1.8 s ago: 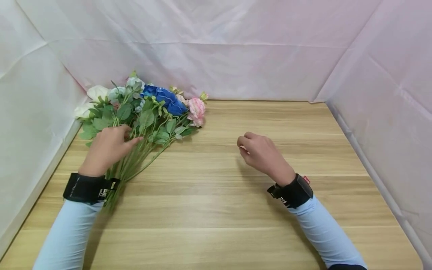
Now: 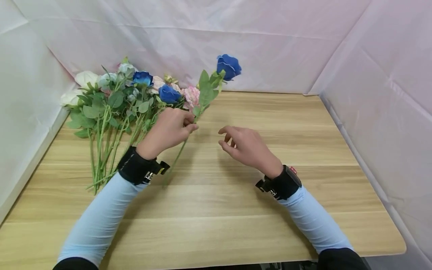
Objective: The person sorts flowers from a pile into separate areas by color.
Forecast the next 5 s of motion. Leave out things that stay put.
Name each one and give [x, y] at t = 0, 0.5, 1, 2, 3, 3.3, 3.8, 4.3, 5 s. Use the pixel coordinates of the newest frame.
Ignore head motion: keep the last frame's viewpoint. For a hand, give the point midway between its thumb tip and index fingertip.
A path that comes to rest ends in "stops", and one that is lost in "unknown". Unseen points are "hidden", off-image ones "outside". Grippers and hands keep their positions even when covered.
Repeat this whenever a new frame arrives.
blue rose with leafy stem: [201, 109] [217, 114] [216, 112] [260, 106] [321, 125] stops
left hand: [192, 129] [216, 133] [216, 134] [202, 134] [205, 135] stops
right hand: [220, 138] [210, 146] [210, 152] [263, 133] [330, 144] [331, 145] [331, 146] [312, 123] [250, 138]

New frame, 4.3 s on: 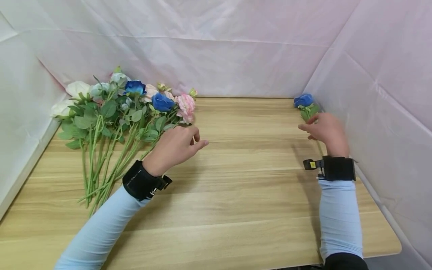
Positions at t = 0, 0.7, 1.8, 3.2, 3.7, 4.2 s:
blue rose with long stem: [141, 130] [141, 130] [141, 130] [138, 130] [136, 116] [141, 112]
left hand: [201, 144] [202, 143] [147, 118] [135, 142] [125, 121] [136, 117]
right hand: [303, 127] [244, 143] [244, 144] stops

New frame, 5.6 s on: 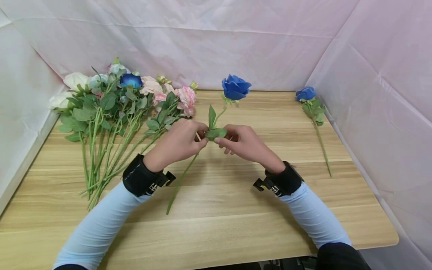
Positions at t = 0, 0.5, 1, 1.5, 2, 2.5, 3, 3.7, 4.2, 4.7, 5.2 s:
blue rose with long stem: [208, 136] [215, 137] [220, 139] [255, 121] [304, 109] [318, 116] [320, 121] [316, 126] stops
left hand: [206, 140] [216, 140] [221, 140] [217, 134] [216, 134] unknown
right hand: [216, 141] [214, 137] [219, 136] [254, 117] [309, 103] [325, 110] [323, 118] [320, 121] [312, 122] [305, 107] [257, 111]

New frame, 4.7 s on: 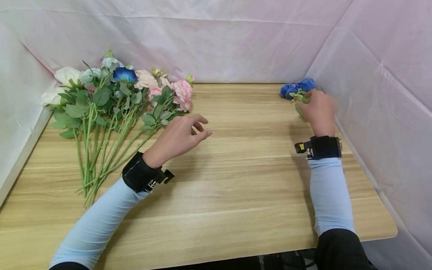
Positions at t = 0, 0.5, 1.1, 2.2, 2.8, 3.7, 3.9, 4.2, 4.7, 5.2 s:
two-tone blue rose with dark leaves: [113, 111] [113, 111] [113, 111] [112, 116] [110, 112] [115, 104] [122, 104] [143, 108] [180, 120] [200, 129]
left hand: [210, 129] [199, 122] [145, 102] [116, 128] [110, 118] [115, 104] [123, 104] [143, 108] [181, 122] [200, 131]
right hand: [304, 100] [255, 106] [242, 116] [238, 119] [237, 120] [236, 121] [235, 121] [232, 123] [214, 130] [202, 129]

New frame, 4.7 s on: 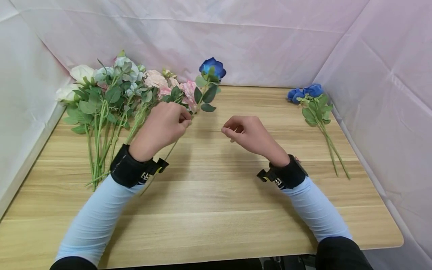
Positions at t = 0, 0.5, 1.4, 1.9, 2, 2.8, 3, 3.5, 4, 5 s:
two-tone blue rose with dark leaves: [190, 119] [209, 128] [213, 130] [215, 130] [216, 131] [258, 112] [273, 111] [313, 107] [329, 116] [325, 122]
left hand: [190, 121] [208, 131] [212, 131] [216, 130] [218, 129] [208, 120] stops
right hand: [222, 131] [210, 129] [212, 127] [215, 125] [216, 124] [255, 108] [271, 105] [311, 103] [332, 113] [322, 124]

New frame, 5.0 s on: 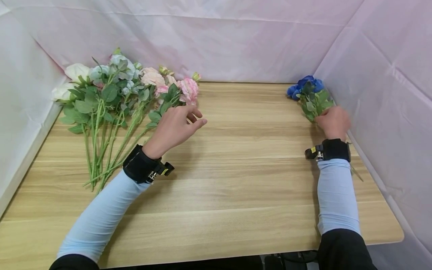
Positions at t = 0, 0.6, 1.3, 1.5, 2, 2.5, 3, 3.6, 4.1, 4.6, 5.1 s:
pale pink flower with bud: [137, 110] [137, 110] [137, 110] [137, 110] [137, 110] [133, 110] [126, 101] [118, 88] [140, 93] [173, 105] [198, 116]
left hand: [204, 120] [200, 118] [183, 108] [161, 100] [130, 115] [129, 113] [124, 105] [119, 96] [139, 99] [176, 106] [199, 123]
right hand: [321, 120] [315, 100] [242, 116] [239, 118] [238, 120] [236, 121] [233, 122] [232, 123] [230, 124] [224, 125] [214, 121]

